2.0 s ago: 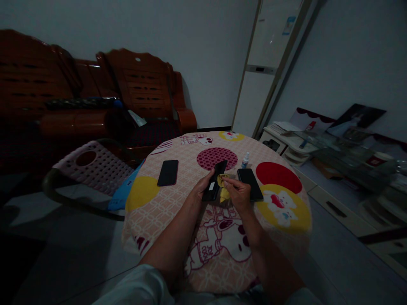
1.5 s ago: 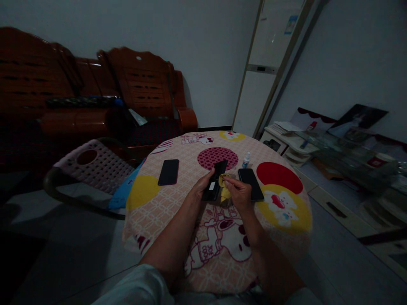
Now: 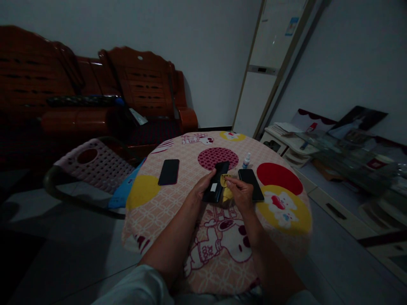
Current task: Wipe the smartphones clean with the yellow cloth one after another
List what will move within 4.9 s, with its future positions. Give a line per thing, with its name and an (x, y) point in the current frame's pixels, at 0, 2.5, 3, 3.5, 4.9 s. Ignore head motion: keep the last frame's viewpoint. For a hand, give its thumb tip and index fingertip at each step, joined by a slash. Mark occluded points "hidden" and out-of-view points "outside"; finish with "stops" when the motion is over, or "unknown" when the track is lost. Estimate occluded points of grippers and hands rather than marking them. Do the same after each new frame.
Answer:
dark smartphone with white sticker: (217, 182) (212, 177) stops
yellow cloth: (226, 188) (216, 188) (217, 188) (214, 189) (214, 189)
left hand: (217, 171)/(225, 176) (211, 173)/(216, 173) unknown
right hand: (228, 183)/(225, 178) (220, 189)/(213, 182) (221, 188)/(214, 182) (217, 191)/(210, 185) (217, 192)/(210, 186)

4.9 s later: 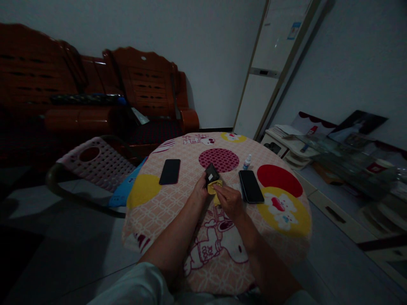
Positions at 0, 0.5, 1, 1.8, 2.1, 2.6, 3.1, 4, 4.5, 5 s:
dark smartphone with white sticker: (212, 176) (211, 176) (211, 175) (205, 172) (211, 174) (221, 177) (233, 178) (251, 184) stops
yellow cloth: (215, 190) (214, 191) (213, 192) (221, 198) stops
left hand: (210, 174)/(214, 175) (210, 173)/(214, 174) (209, 171)/(212, 175) (193, 163)/(207, 165) (197, 164)/(215, 166) (213, 167)/(225, 173) (219, 172)/(225, 174) (220, 174)/(225, 172) (206, 169)/(207, 167) unknown
right hand: (218, 192)/(211, 187) (217, 193)/(210, 188) (215, 193)/(207, 189) (222, 189)/(217, 185) (227, 185)/(223, 181) (218, 188)/(221, 176) (241, 179)/(235, 177) (262, 183)/(258, 178) (263, 183)/(261, 179) (232, 184)/(229, 182)

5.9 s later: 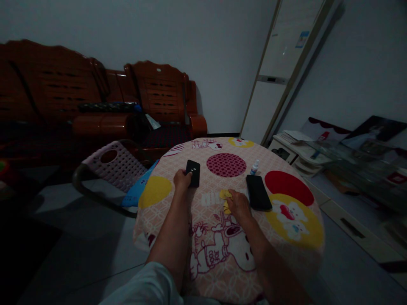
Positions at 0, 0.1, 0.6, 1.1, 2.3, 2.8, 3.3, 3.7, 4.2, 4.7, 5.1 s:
black smartphone with red edge: (193, 174) (199, 173) (212, 168) (233, 184) (233, 199) (229, 187) (228, 189) (228, 187) (228, 191) (230, 199) (229, 194)
yellow cloth: (226, 201) (226, 201) (229, 200) (227, 193) (243, 190) (233, 195) (241, 193) (234, 196) (243, 191) stops
left hand: (192, 173)/(189, 172) (197, 172)/(196, 170) (201, 165)/(216, 164) (224, 172)/(231, 187) (236, 183)/(246, 195) (226, 175)/(236, 184) (226, 176)/(236, 184) (224, 174)/(234, 183) (227, 178)/(236, 188) (235, 189)/(242, 194) (228, 178)/(238, 191)
right hand: (228, 198)/(228, 192) (229, 197)/(227, 195) (231, 194)/(227, 192) (230, 190)/(226, 185) (248, 185)/(244, 179) (233, 190)/(228, 188) (241, 186)/(240, 181) (234, 189)/(231, 190) (246, 184)/(243, 185) stops

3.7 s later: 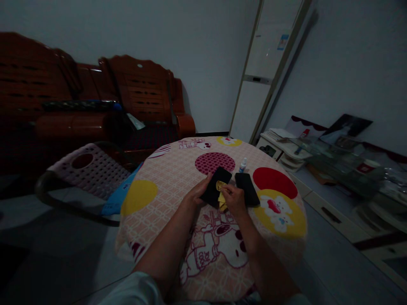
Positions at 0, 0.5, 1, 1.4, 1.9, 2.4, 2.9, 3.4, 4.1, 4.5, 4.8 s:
black smartphone with red edge: (216, 187) (216, 191) (218, 199) (217, 194) (219, 191) (220, 196) (224, 186) (215, 180) (215, 177) (210, 176) (218, 177)
yellow cloth: (221, 196) (230, 190) (230, 190) (229, 191) (219, 197) (223, 194) (217, 197) (210, 203) (209, 203) (216, 198) (212, 199)
left hand: (213, 174)/(223, 182) (216, 178)/(224, 187) (224, 188)/(230, 192) (217, 178)/(227, 190) (214, 174)/(226, 185) (217, 177)/(228, 193) (212, 174)/(226, 187) (204, 170)/(220, 174) (206, 172)/(220, 176) (202, 170)/(217, 173) (211, 173)/(223, 177)
right hand: (223, 188)/(220, 189) (234, 183)/(232, 184) (234, 183)/(231, 183) (233, 184)/(230, 185) (221, 190)/(217, 190) (225, 187)/(221, 187) (217, 191)/(214, 189) (209, 196)/(205, 197) (209, 196)/(205, 196) (216, 192)/(213, 193) (213, 193)/(209, 194)

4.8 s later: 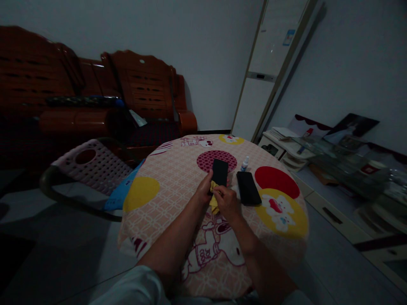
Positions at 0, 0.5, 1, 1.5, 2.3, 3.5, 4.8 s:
black smartphone with red edge: (219, 175) (213, 176) (219, 185) (218, 185) (218, 182) (217, 191) (216, 193)
yellow cloth: (214, 197) (218, 194) (226, 189) (221, 195) (212, 204) (223, 187) (224, 187)
left hand: (213, 171)/(225, 176) (207, 170)/(220, 175) (216, 175)/(225, 180) (212, 171)/(226, 178) (212, 171)/(224, 179) (221, 180)/(222, 182) (220, 180)/(221, 181)
right hand: (215, 191)/(211, 192) (218, 190)/(215, 190) (228, 185)/(225, 184) (222, 189)/(218, 190) (210, 199)/(205, 201) (226, 184)/(223, 180) (226, 184)/(224, 180)

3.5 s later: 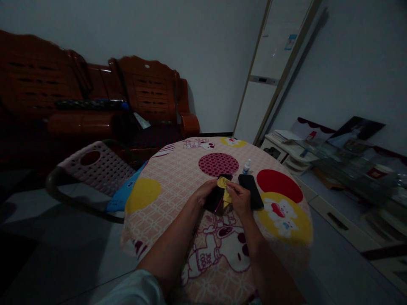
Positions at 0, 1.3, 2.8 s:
black smartphone with red edge: (218, 194) (217, 196) (215, 203)
yellow cloth: (225, 190) (226, 190) (237, 199)
left hand: (223, 183)/(224, 184) (222, 183)/(223, 184) (222, 196)/(224, 200)
right hand: (228, 187)/(225, 183) (228, 187)/(226, 183) (235, 194)/(232, 190)

